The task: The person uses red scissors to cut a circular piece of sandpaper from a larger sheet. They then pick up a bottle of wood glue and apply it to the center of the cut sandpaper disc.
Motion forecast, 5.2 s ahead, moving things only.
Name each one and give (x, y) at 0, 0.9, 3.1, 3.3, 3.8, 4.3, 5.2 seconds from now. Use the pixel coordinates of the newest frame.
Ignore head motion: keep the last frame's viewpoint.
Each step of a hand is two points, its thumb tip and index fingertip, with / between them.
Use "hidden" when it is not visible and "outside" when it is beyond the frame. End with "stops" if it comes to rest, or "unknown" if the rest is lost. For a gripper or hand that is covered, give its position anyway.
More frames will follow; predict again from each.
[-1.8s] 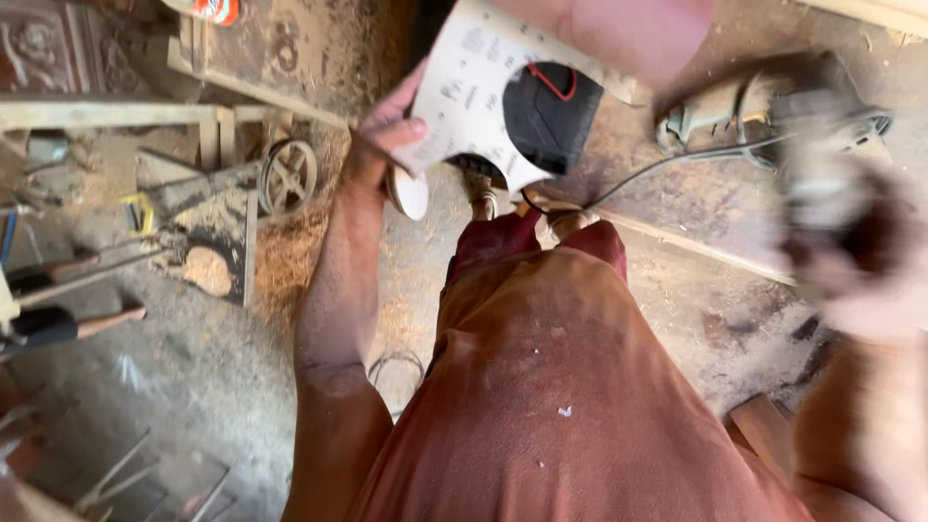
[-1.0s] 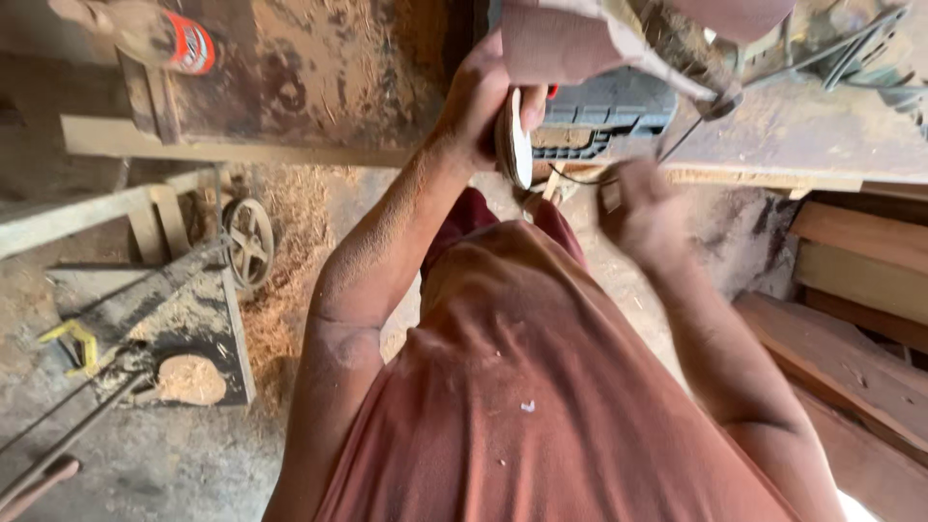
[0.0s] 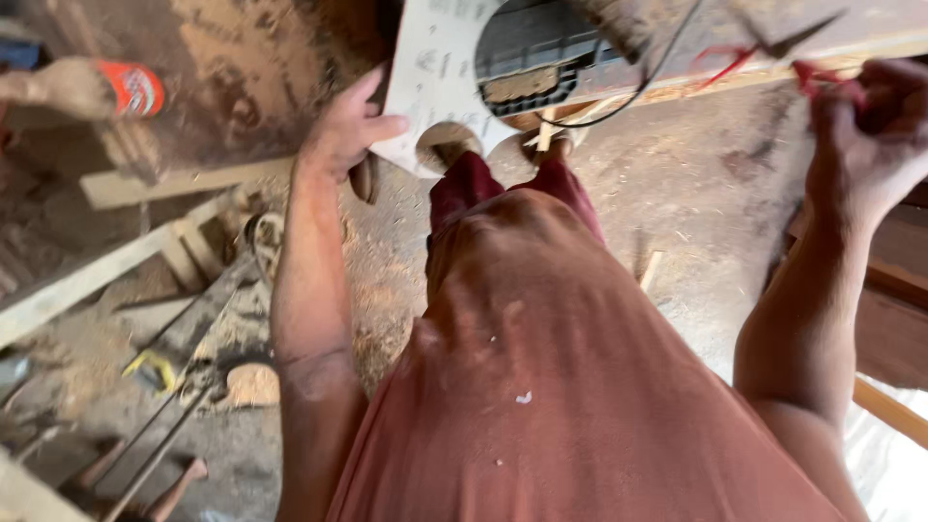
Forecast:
red-handled scissors: (768, 55) (618, 30) (618, 30) (618, 30) (658, 25) (565, 102) (537, 100)
sandpaper sheet: (442, 73) (470, 70) (446, 129) (425, 123) (424, 145) (491, 140) (485, 144)
round sanding backing pad: (364, 174) (451, 162) (425, 100) (415, 107) (417, 114) (485, 111) (478, 112)
left hand: (401, 132)/(388, 68) (430, 98)/(443, 94) (421, 106)/(420, 89) (406, 105)/(408, 101) (411, 127)/(409, 102) (486, 126)/(488, 94) (479, 124)/(484, 103)
right hand: (836, 104)/(848, 83) (460, 209)/(475, 96) (646, 26)/outside (655, 17)/outside (686, 27)/(678, 14) (591, 98)/(589, 51) (546, 114)/(554, 75)

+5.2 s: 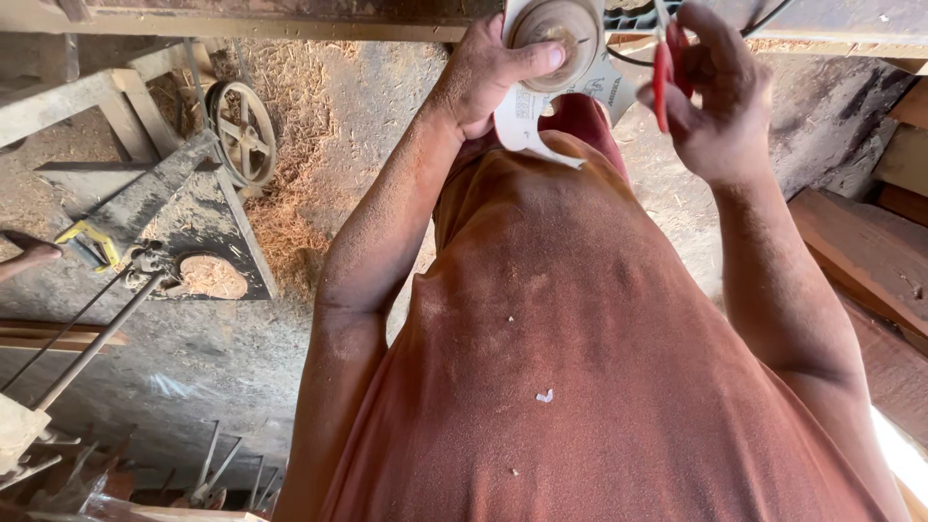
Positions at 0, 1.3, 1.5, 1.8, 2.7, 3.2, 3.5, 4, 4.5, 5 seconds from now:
red-handled scissors: (664, 61) (601, 74) (602, 66) (590, 76) (588, 79) (586, 79) (588, 79) (587, 64) (594, 54) (584, 54)
sandpaper sheet: (551, 87) (514, 95) (518, 96) (520, 97) (513, 106) (513, 109) (516, 111) (516, 109) (517, 113) (515, 117)
round sanding backing pad: (554, 42) (516, 49) (517, 51) (521, 53) (516, 63) (514, 71) (519, 74) stops
left hand: (556, 62)/(560, 29) (518, 65)/(527, 28) (515, 67)/(529, 37) (521, 70)/(531, 46) (518, 78)/(527, 52) (515, 85)/(526, 52) (519, 90)/(529, 55) (514, 89)/(522, 48) (516, 91)/(532, 59) (517, 95)/(533, 63)
right hand: (645, 71)/(670, 20) (596, 106)/(588, 53) (597, 103)/(597, 34) (589, 119)/(586, 87) (578, 130)/(579, 80) (586, 118)/(576, 91) (591, 111)/(576, 90) (596, 94)/(586, 70) (599, 82)/(591, 68) (598, 84)/(587, 72)

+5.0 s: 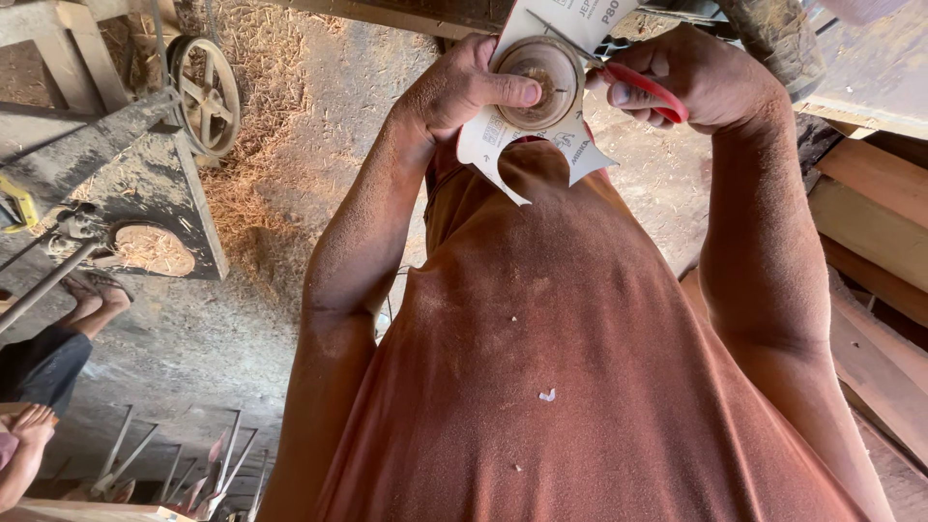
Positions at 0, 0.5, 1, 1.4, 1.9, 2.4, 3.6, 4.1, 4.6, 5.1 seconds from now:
red-handled scissors: (612, 70) (628, 79) (627, 62) (619, 58) (619, 60) (615, 65) (687, 65) (667, 133) (625, 109) (621, 111)
sandpaper sheet: (531, 122) (535, 127) (536, 130) (531, 135) (525, 134) (511, 132) (527, 139) (554, 114) (577, 130) (585, 134)
round sanding backing pad: (538, 84) (541, 89) (544, 90) (541, 89) (538, 97) (530, 96) (533, 56) (513, 24) (550, 37) (567, 42)
left hand: (538, 100)/(554, 71) (539, 106)/(558, 66) (539, 103)/(563, 71) (533, 103)/(566, 76) (528, 109)/(558, 84) (517, 106)/(551, 82) (534, 80)/(535, 31) (503, 65)/(485, 7) (535, 71)/(522, 15) (553, 67)/(535, 18)
right hand: (612, 100)/(600, 86) (628, 104)/(630, 80) (622, 85)/(638, 72) (612, 91)/(627, 93) (616, 90)/(627, 90) (602, 101)/(609, 93) (669, 34)/outside (633, 174)/(627, 96) (623, 149)/(616, 85) (608, 136)/(607, 69)

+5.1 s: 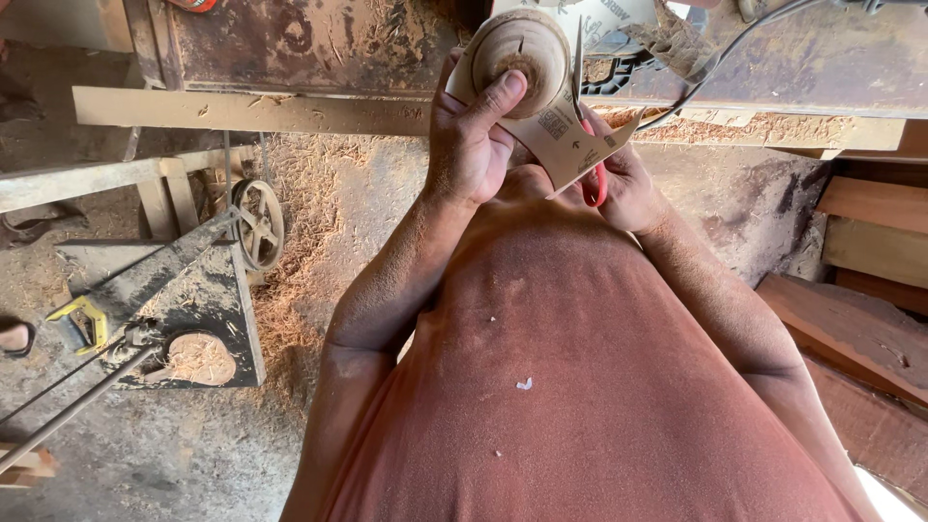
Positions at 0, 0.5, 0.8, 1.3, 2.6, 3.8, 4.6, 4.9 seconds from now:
sandpaper sheet: (548, 130) (550, 129) (552, 130) (549, 133) (550, 135) (539, 148) (533, 163) (532, 163)
round sanding backing pad: (519, 67) (521, 64) (527, 68) (525, 73) (528, 75) (529, 86) (531, 103) (534, 102)
left hand: (512, 83)/(495, 57) (514, 86)/(498, 63) (518, 84)/(502, 56) (515, 90)/(501, 64) (520, 91)/(507, 63) (523, 101)/(519, 69) (528, 113)/(526, 80) (529, 114)/(524, 83)
right hand: (578, 148)/(569, 105) (574, 157)/(582, 101) (569, 155)/(582, 98) (575, 151)/(578, 104) (578, 138)/(570, 90) (590, 134)/(573, 98) (597, 152)/(592, 121) (597, 157)/(593, 127)

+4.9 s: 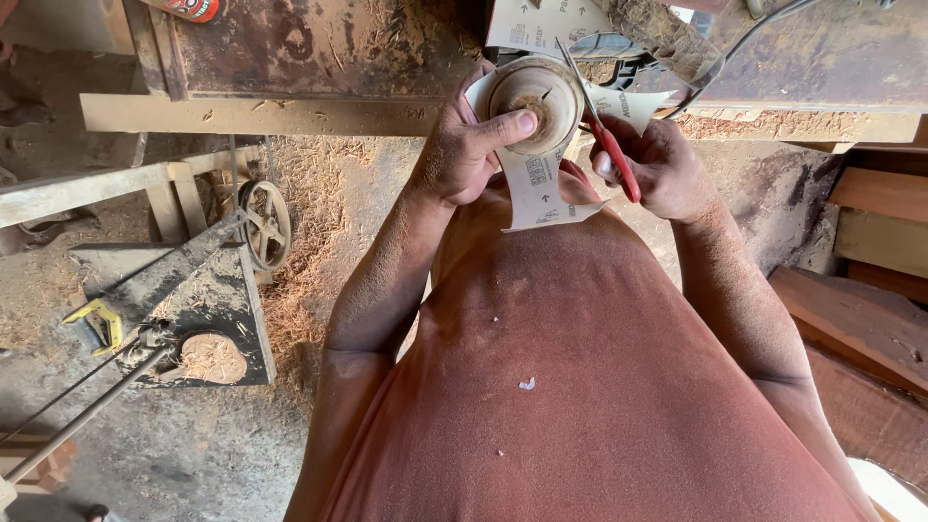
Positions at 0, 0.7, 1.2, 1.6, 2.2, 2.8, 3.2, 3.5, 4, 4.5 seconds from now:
red-handled scissors: (599, 129) (600, 132) (600, 143) (599, 142) (619, 142) (676, 111) (598, 93) (600, 72) (640, 61) (633, 63)
sandpaper sheet: (532, 167) (522, 174) (520, 181) (521, 184) (518, 193) (498, 175) (504, 171) (489, 147) (526, 83) (466, 67)
round sanding backing pad: (534, 106) (533, 118) (534, 124) (537, 127) (539, 136) (525, 112) (550, 129) (551, 106) (580, 60) (531, 54)
left hand: (528, 117)/(523, 86) (526, 126)/(526, 93) (524, 134)/(530, 100) (527, 139)/(530, 106) (536, 151)/(534, 121) (528, 128)/(506, 57) (557, 142)/(548, 44) (551, 96)/(560, 45) (568, 98)/(571, 54) (526, 59)/(534, 26)
right hand: (599, 159)/(596, 127) (607, 164)/(613, 117) (597, 159)/(596, 112) (604, 156)/(594, 148) (614, 147)/(621, 139) (655, 122)/(710, 22) (576, 114)/(579, 54) (576, 93)/(581, 45) (620, 40)/(623, 37) (620, 58)/(625, 28)

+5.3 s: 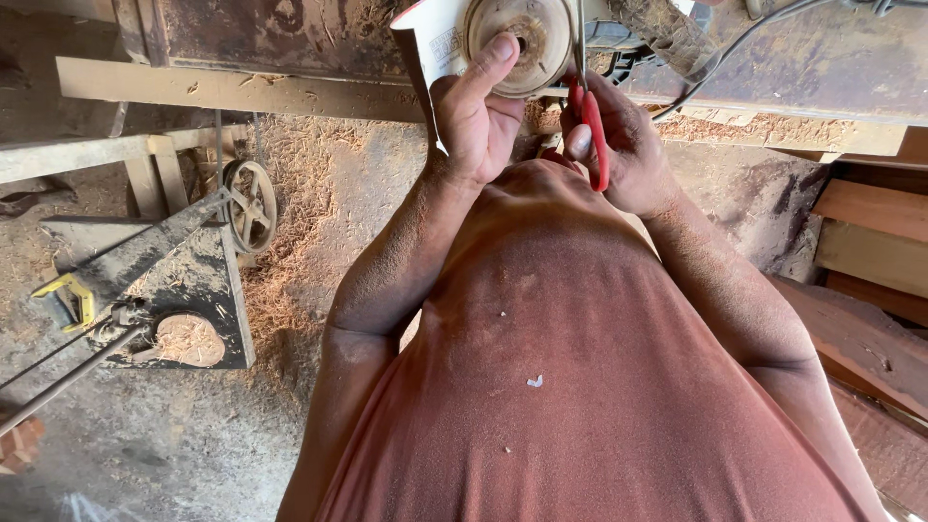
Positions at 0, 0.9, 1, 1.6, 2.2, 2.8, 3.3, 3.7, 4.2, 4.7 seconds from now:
red-handled scissors: (584, 94) (584, 96) (585, 96) (593, 96) (590, 97) (602, 102) (607, 100) (611, 111) (600, 110) (600, 111)
sandpaper sheet: (442, 43) (439, 44) (444, 43) (440, 51) (445, 45) (464, 43) (457, 42) (468, 43) stops
round sanding backing pad: (519, 41) (519, 41) (520, 42) (523, 48) (528, 48) (538, 56) (536, 61) (541, 68) stops
left hand: (500, 57)/(514, 31) (505, 52)/(515, 24) (505, 52)/(514, 25) (503, 60)/(503, 23) (511, 61)/(522, 26) (521, 65)/(535, 38) (519, 70)/(534, 43) (529, 83)/(537, 49) (522, 85)/(530, 51) (524, 78)/(531, 33)
right hand: (574, 132)/(572, 73) (558, 140)/(573, 49) (565, 151)/(573, 43) (585, 153)/(590, 74) (565, 132)/(573, 52) (581, 145)/(582, 58) (605, 139)/(600, 106) (591, 142)/(594, 119) (585, 146)/(574, 97) (583, 138)/(580, 81)

